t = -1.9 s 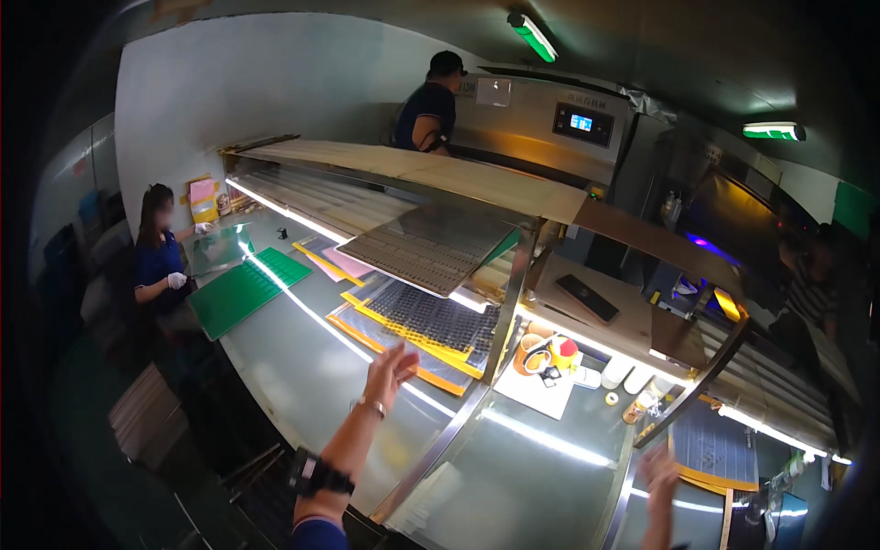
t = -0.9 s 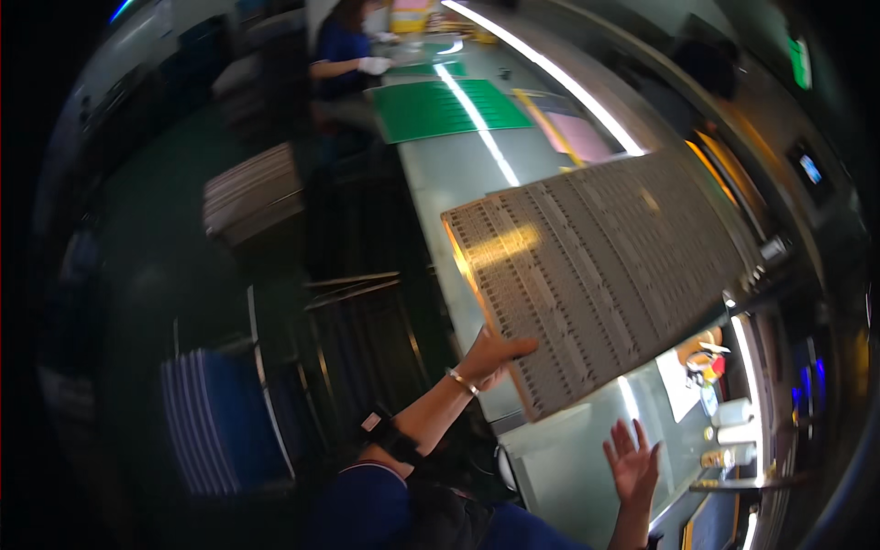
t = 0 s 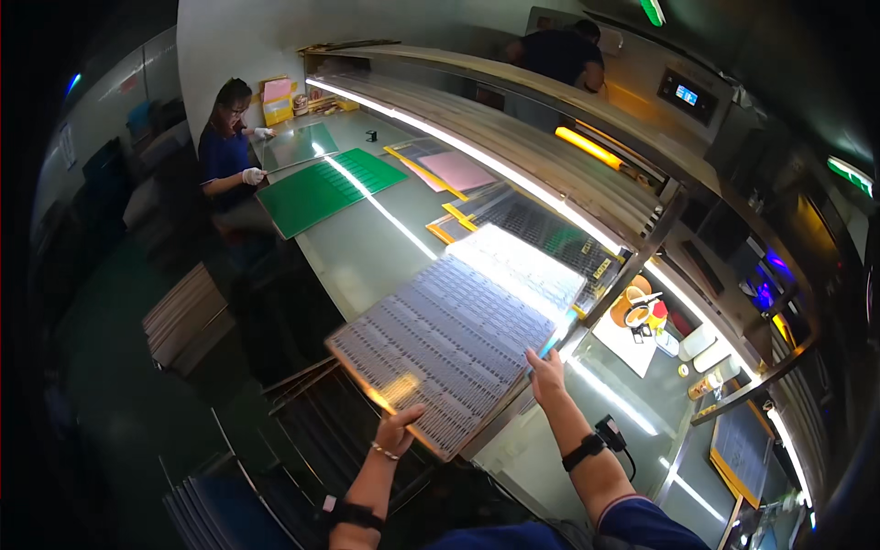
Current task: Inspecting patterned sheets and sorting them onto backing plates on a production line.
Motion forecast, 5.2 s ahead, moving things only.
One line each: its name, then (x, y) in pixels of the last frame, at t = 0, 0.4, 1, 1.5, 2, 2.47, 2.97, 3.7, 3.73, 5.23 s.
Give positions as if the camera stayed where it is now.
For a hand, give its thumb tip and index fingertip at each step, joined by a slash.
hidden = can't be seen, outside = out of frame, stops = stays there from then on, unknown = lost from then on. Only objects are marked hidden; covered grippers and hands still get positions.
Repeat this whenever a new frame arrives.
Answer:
pale blue copper-edged panel: hidden hidden hidden (345, 397) (266, 448) (615, 470) (663, 509) (594, 488) (592, 488) (625, 485)
clear film with dense circuit pattern: (461, 337) (465, 347) (465, 347) (465, 347) (465, 347) (465, 347) (465, 347) (465, 347) (465, 347) (483, 323)
shiny turquoise backing plate: (554, 338) (536, 381) stops
left hand: (420, 410)/(418, 391) (396, 406)/(403, 425) (380, 431)/(376, 434) (342, 423)/(340, 428) (137, 433)/(144, 438) (492, 499)/(494, 489) (573, 523)/(576, 521) (451, 489)/(452, 482) (451, 484)/(453, 477) (420, 413)/(424, 407)
right hand: (527, 351)/(535, 340) (585, 444)/(600, 430) (609, 473)/(618, 459) (581, 452)/(589, 438) (566, 446)/(574, 431) (574, 547)/(580, 518) outside/(630, 546) outside outside (457, 421)/(458, 391)

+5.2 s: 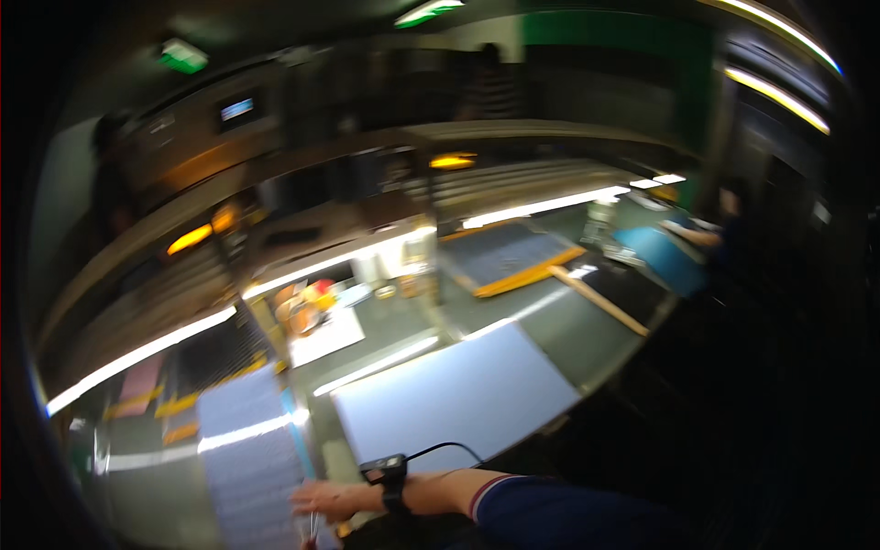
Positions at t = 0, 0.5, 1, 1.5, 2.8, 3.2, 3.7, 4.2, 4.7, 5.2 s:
clear film with dense circuit pattern: (254, 454) (224, 419) (294, 487) (342, 495) (458, 411) (457, 413) (462, 415) (477, 400) (479, 400) (468, 408)
left hand: (314, 545)/(310, 540) (326, 507)/(308, 498) (326, 546)/(319, 542) outside (395, 506)/(387, 476) (398, 509)/(387, 474) (392, 515)/(382, 481) (390, 520)/(378, 487) (391, 521)/(378, 488) (404, 500)/(382, 482)
right hand: (328, 522)/(299, 510) (217, 448)/(205, 451) outside (424, 532)/(436, 529) (588, 383)/(587, 379) (590, 384)/(589, 380) (569, 358)/(564, 344) (529, 332)/(523, 325) (529, 333)/(523, 327) (531, 339)/(529, 323)

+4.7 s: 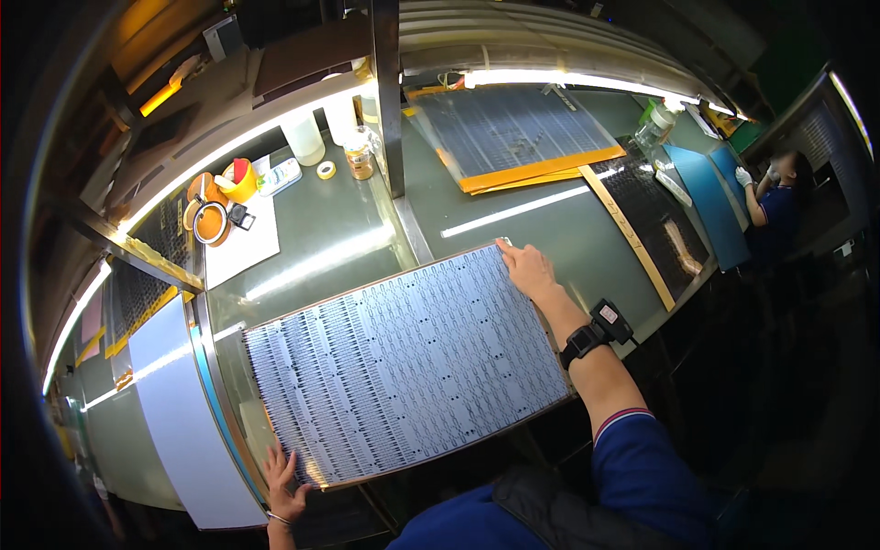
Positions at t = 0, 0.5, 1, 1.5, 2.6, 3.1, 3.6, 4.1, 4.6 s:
clear film with dense circuit pattern: (413, 364) (397, 373) (432, 339) stops
left hand: (311, 490)/(294, 454) (320, 472)/(296, 449) (254, 356)/(241, 338) (275, 371)/(244, 356) (346, 347)/(322, 313) (352, 370)/(334, 326) (335, 396)/(322, 353) (325, 412)/(313, 369) (315, 430)/(304, 388)
right hand: (505, 257)/(498, 243) (506, 265)/(509, 241) (504, 332)/(520, 288) (543, 393)/(558, 346) (487, 285)/(507, 256) (534, 381)/(550, 355) (504, 366)/(529, 350) (423, 449)/(417, 415) (424, 454)/(414, 416)

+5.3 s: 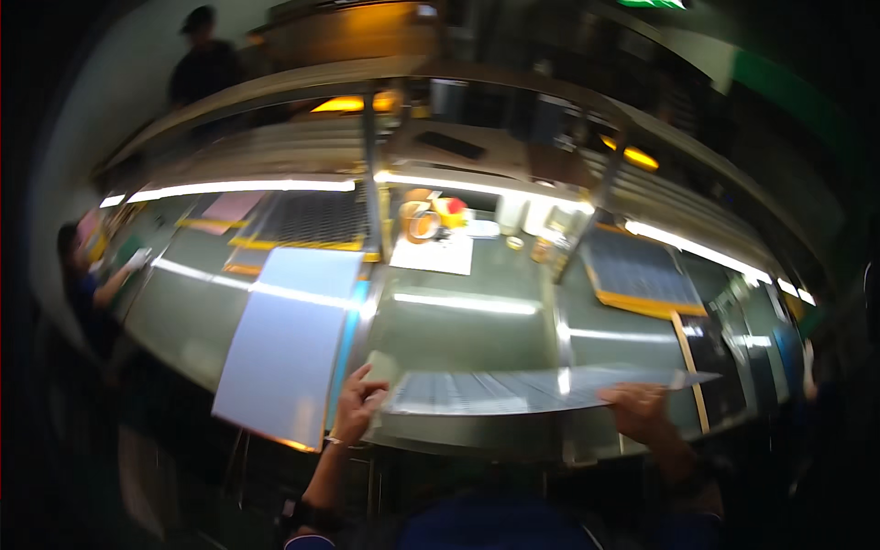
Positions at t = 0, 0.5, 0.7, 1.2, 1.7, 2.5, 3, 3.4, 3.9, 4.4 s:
pale blue copper-edged panel: (289, 341) (289, 341) (289, 341) (281, 344) (253, 340) (322, 433) (331, 426) (342, 415) (356, 399) (342, 403)
pale blue copper-edged panel: (529, 390) (490, 385) (484, 390) (504, 389) stops
clear film with block circuit pattern: hidden hidden hidden hidden hidden (335, 416) (338, 410) (346, 405) (350, 394) (337, 399)
left hand: (386, 397)/(378, 373) (394, 436)/(393, 436) (393, 423)/(391, 431) (327, 451)/(320, 427) (235, 432)/(231, 422) (373, 507)/(365, 485) (344, 490)/(372, 471) (339, 485)/(364, 467) (325, 456)/(361, 447) (319, 455)/(359, 450)
right hand: (610, 396)/(606, 394) (537, 338)/(536, 323) (530, 364)/(532, 341) (547, 431)/(567, 408) (560, 420)/(575, 401) (407, 487)/(401, 459) (390, 520)/(397, 483) (372, 513)/(388, 483) (362, 518)/(360, 504) (351, 509)/(348, 496)

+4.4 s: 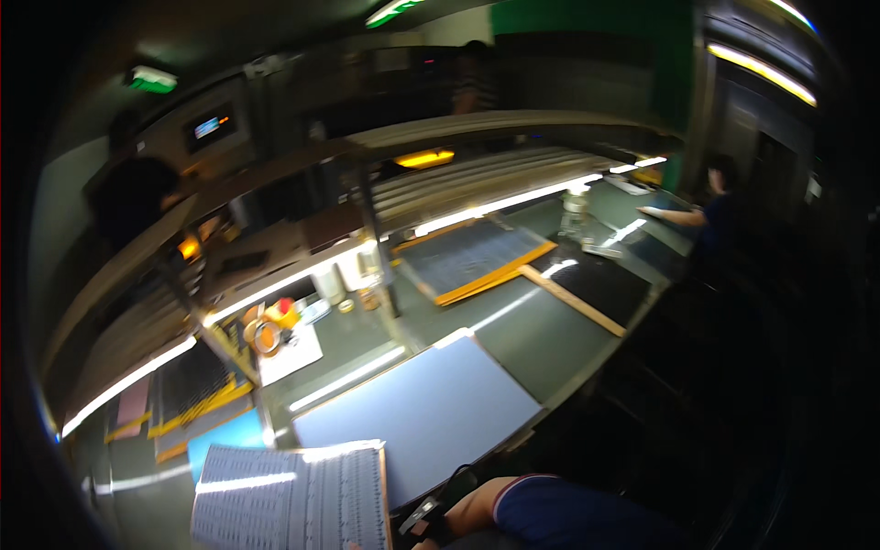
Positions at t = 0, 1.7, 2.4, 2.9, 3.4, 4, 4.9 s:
pale blue copper-edged panel: (291, 502) (300, 519) (294, 518) (299, 527) (268, 539) (272, 533) hidden
clear film with block circuit pattern: (291, 502) (268, 501) (193, 441) (259, 480) (149, 437) (161, 495) (394, 391)
left hand: outside/(340, 535) outside/(346, 549) outside outside outside outside unknown
right hand: outside (346, 538)/(346, 535) (250, 389)/(237, 391) (296, 467)/(293, 467) (181, 371)/(173, 369) (170, 397)/(154, 404) (462, 328)/(466, 330)

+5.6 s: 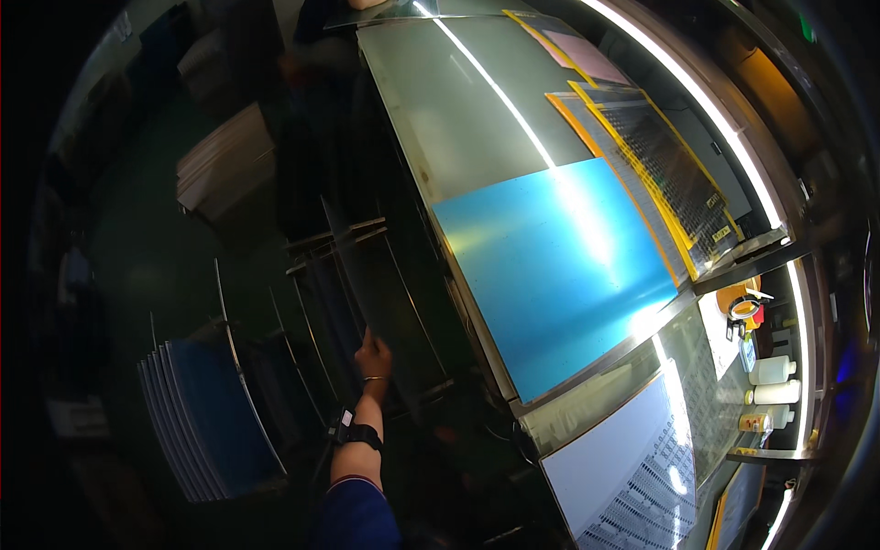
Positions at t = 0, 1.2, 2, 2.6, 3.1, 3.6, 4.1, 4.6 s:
clear film with block circuit pattern: (660, 474) (665, 488) (664, 536) (626, 504) (637, 483) (631, 482) (637, 489) (608, 488)
left hand: (376, 338)/(369, 322) (404, 343)/(396, 326) (629, 532)/(633, 527) (542, 464)/(545, 455) (550, 443)/(580, 432) (526, 450)/(562, 452) (526, 445)/(561, 448) unknown

